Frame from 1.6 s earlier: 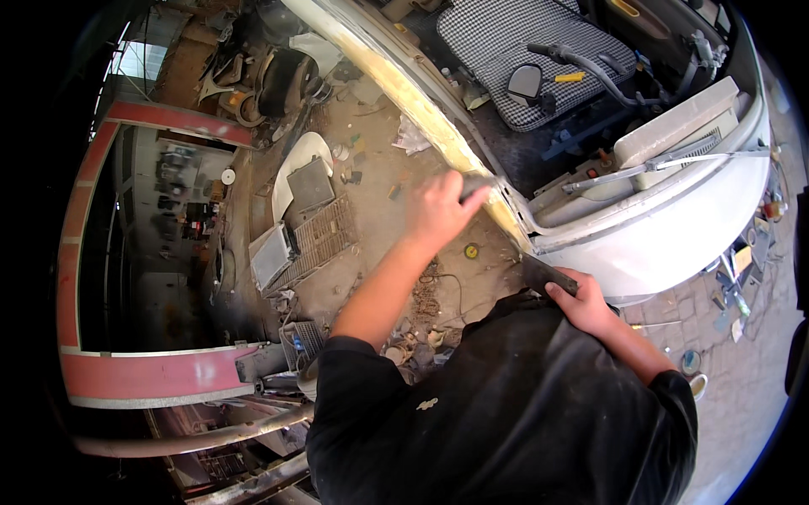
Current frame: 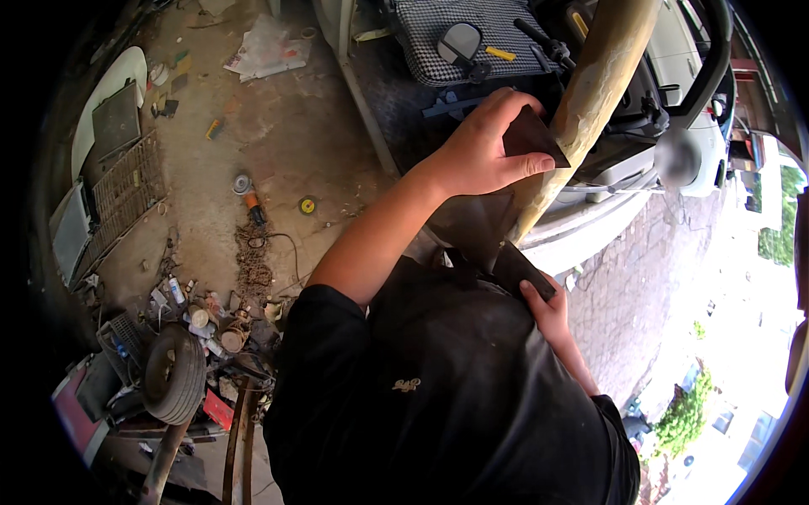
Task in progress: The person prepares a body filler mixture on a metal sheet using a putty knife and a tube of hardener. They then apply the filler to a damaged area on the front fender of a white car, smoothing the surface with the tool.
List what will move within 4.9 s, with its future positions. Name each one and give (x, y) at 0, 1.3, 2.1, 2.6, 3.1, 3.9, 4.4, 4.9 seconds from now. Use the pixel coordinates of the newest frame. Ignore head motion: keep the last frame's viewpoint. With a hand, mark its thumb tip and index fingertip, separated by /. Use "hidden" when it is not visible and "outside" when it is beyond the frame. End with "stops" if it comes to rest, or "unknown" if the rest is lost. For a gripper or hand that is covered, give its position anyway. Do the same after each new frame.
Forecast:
metal sheet scraper (mixing plate): (536, 139) (469, 151) (492, 223) (494, 192) (486, 198) (488, 238) (488, 238) (482, 244)
metal putty scraper: (522, 271) (512, 264) (539, 281) (533, 281) stops
left hand: (548, 161)/(541, 114) (485, 154)/(468, 142) (500, 210)/(488, 202) (499, 197)/(477, 187) (492, 207)/(470, 193) (501, 208)/(494, 203) (495, 205)/(492, 201) (486, 205)/(490, 216)
right hand: (523, 283)/(521, 270) (515, 277)/(513, 253) (542, 292)/(540, 280) (535, 295)/(532, 288) (528, 291)/(525, 286) (529, 284)/(525, 279) (528, 288)/(525, 279) (529, 291)/(525, 285)

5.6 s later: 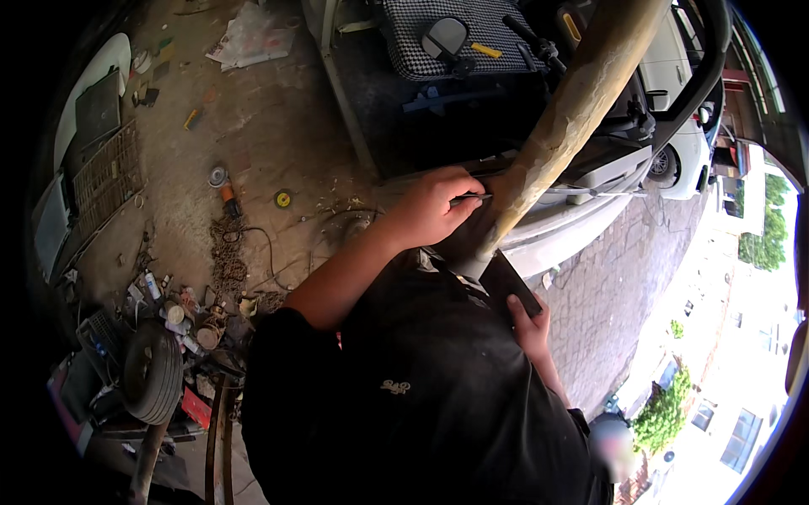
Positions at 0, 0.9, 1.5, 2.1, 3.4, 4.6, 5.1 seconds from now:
metal putty scraper: (509, 285) (482, 277) (481, 279) (483, 271) (473, 281) (523, 411) (536, 406)
left hand: (476, 201)/(479, 193) (476, 201)/(478, 195) (474, 202)/(476, 200) (470, 196)/(467, 192) (477, 183)/(470, 179) (529, 364)/(530, 360) (461, 338)/(459, 331)
right hand: (510, 297)/(508, 301) (488, 294)/(482, 273) (487, 295)/(478, 273) (490, 291)/(483, 267) (479, 292)/(475, 275) (525, 417)/(518, 415) (460, 425)/(456, 425)

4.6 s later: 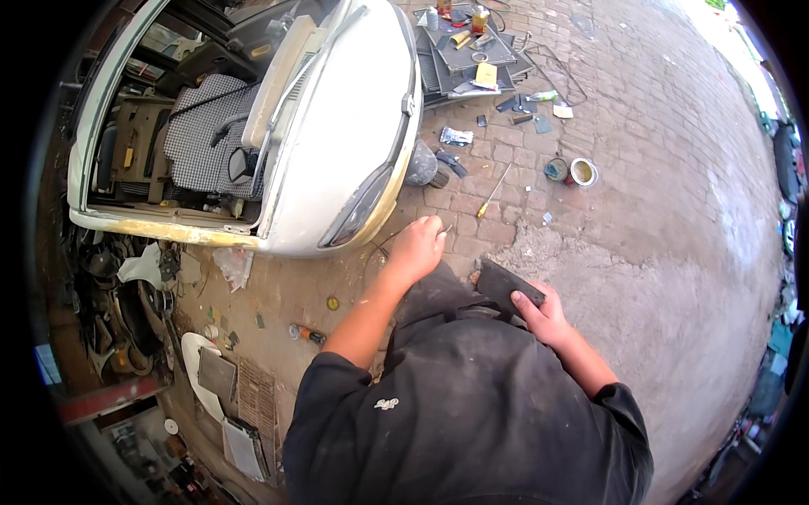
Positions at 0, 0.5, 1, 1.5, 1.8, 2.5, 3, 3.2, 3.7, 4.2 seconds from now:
metal sheet scraper (mixing plate): hidden hidden (540, 172) (630, 184) (622, 187) (571, 158) (572, 131) (567, 129) (567, 129) (575, 130)
metal putty scraper: (508, 287) (590, 247) (638, 221) (645, 184) (635, 184) (588, 176) (570, 177) (570, 181) (576, 182) (589, 176)
left hand: (445, 236)/(436, 232) (451, 266)/(445, 263) (547, 155)/(546, 159) (631, 173)/(631, 176) (625, 180)/(624, 182) (567, 151)/(564, 147) (565, 125)/(565, 120) (561, 125)/(559, 119) (561, 125)/(560, 119) (570, 126)/(569, 121)
right hand: (515, 293)/(512, 296) (566, 340)/(568, 342) (645, 225)/(639, 224) (646, 183)/(644, 179) (643, 202)/(642, 185) (591, 184)/(588, 175) (573, 181)/(568, 179) (575, 186)/(568, 183) (578, 185)/(576, 183) (590, 178)/(587, 177)

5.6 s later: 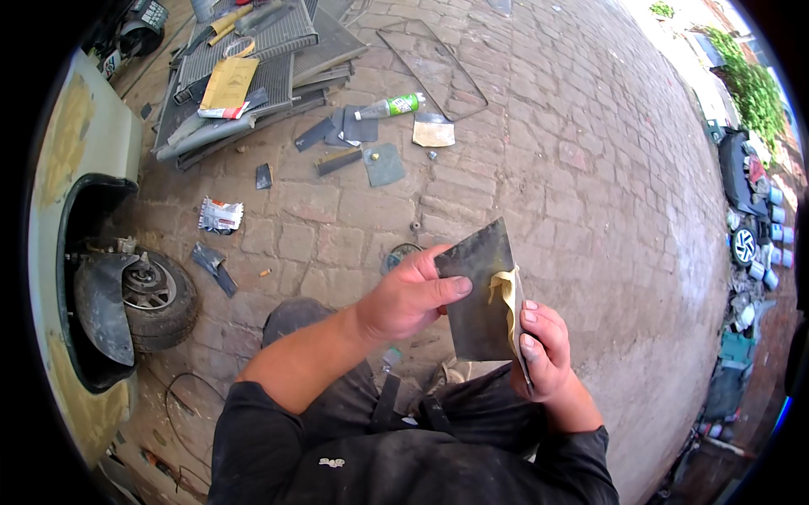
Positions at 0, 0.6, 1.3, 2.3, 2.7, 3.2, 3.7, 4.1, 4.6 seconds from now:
metal sheet scraper (mixing plate): (480, 290) (482, 286) (432, 237) (426, 228) (434, 244) (479, 305) (479, 335) (479, 325) (489, 341)
metal putty scraper: (520, 326) (529, 299) hidden hidden (567, 277) (538, 349) (514, 368) (515, 352) (522, 293)
left hand: (461, 283)/(489, 262) (453, 279)/(480, 249) (386, 219)/(419, 193) (386, 213)/(412, 185) (402, 230)/(428, 202) (444, 288)/(477, 266) (458, 321)/(494, 296) (463, 315)/(496, 286) (467, 326)/(500, 297)
right hand: (519, 344)/(520, 334) (523, 297)/(522, 266) (474, 283)/(461, 268) (488, 281)/(475, 270) (583, 300)/(579, 271) (531, 378)/(539, 364) (507, 387)/(516, 385) (507, 362)/(520, 349) (520, 317)/(531, 283)

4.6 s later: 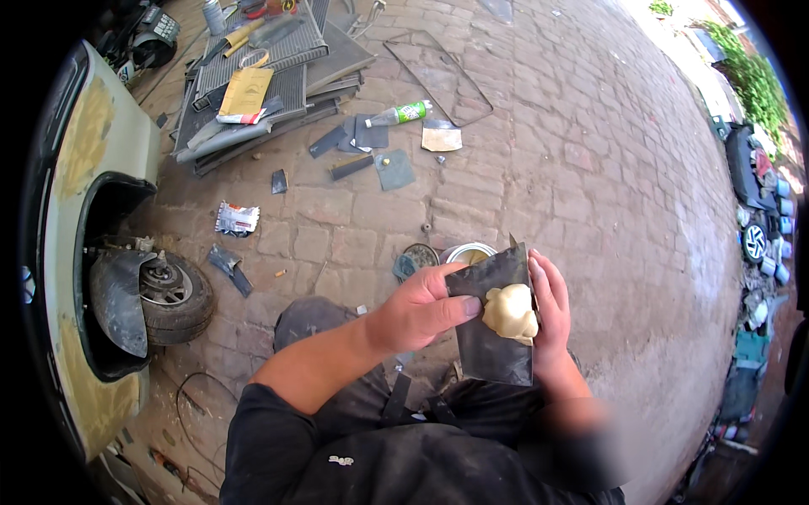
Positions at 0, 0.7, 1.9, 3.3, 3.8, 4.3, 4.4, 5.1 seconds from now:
metal sheet scraper (mixing plate): (492, 314) (471, 247) (503, 282) (507, 296) (511, 285) (488, 241) (492, 240) (498, 236)
metal putty scraper: (526, 275) (529, 257) (568, 311) (475, 250) (515, 236) (536, 234) (539, 232) (541, 224)
round metal can lid: (416, 263) (416, 263) (416, 263) (416, 263) (416, 263) (416, 263) (416, 263) (408, 277)
left hand: (470, 298)/(502, 273) (446, 275)/(461, 248) (474, 277)/(496, 265) (474, 278)/(495, 273) (478, 267)/(497, 266) (452, 238)/(469, 230) (449, 228)/(466, 220) (424, 259)/(386, 260)
right hand: (525, 300)/(533, 264) (541, 268)/(536, 259) (515, 307)/(530, 276) (472, 295)/(463, 283) (499, 274)/(495, 257) (519, 268)/(519, 239) (527, 261)/(529, 235) (524, 258)/(527, 230)

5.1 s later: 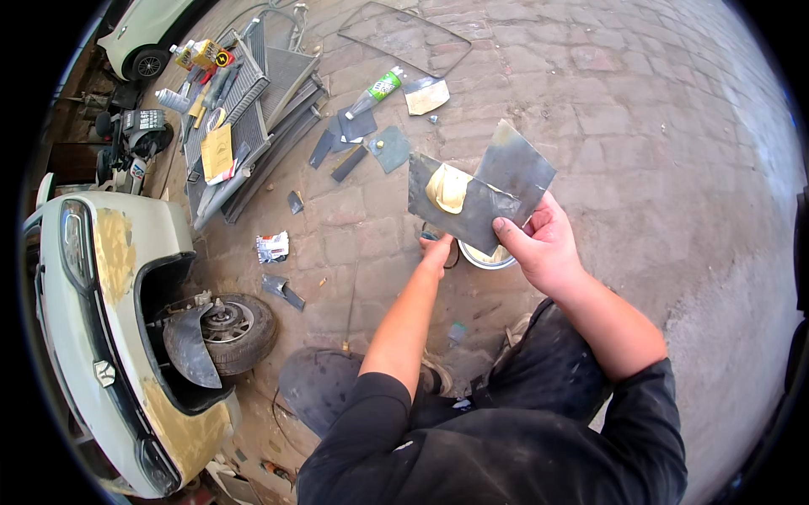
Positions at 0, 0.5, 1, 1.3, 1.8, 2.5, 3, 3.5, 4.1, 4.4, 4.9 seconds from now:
metal sheet scraper (mixing plate): (460, 202) (491, 189) (499, 160) (503, 158) (478, 156) (479, 172) (444, 202) (445, 221) (458, 239) (401, 176) (445, 150)
metal putty scraper: (516, 169) (547, 161) (553, 140) (554, 138) (530, 133) (544, 139) (503, 176) (492, 197) (508, 224) (501, 180) (540, 147)
round metal can lid: (444, 250) (431, 230) (485, 236) (494, 239) (489, 237) (501, 247) stops
small teal hardener tube: (430, 235) (427, 222) (448, 190) (448, 190) (448, 190) hidden hidden hidden hidden hidden hidden
left hand: (456, 227)/(423, 235) (447, 223)/(411, 221) (507, 268)/(486, 213) (517, 271)/(505, 218) (514, 257)/(497, 219) (440, 179)/(468, 165) (405, 179)/(422, 190) (430, 199)/(434, 223) (431, 197)/(442, 217) (363, 160)/(395, 152) (394, 164)/(432, 159)
right hand: (501, 221)/(502, 182) (529, 208)/(530, 174) (534, 181)/(534, 153) (535, 178)/(533, 150) (517, 173)/(515, 145) (555, 166)/(535, 144) (509, 217)/(504, 183) (507, 210)/(487, 225) (522, 206)/(513, 239) (541, 178)/(526, 204) (518, 187)/(521, 152)

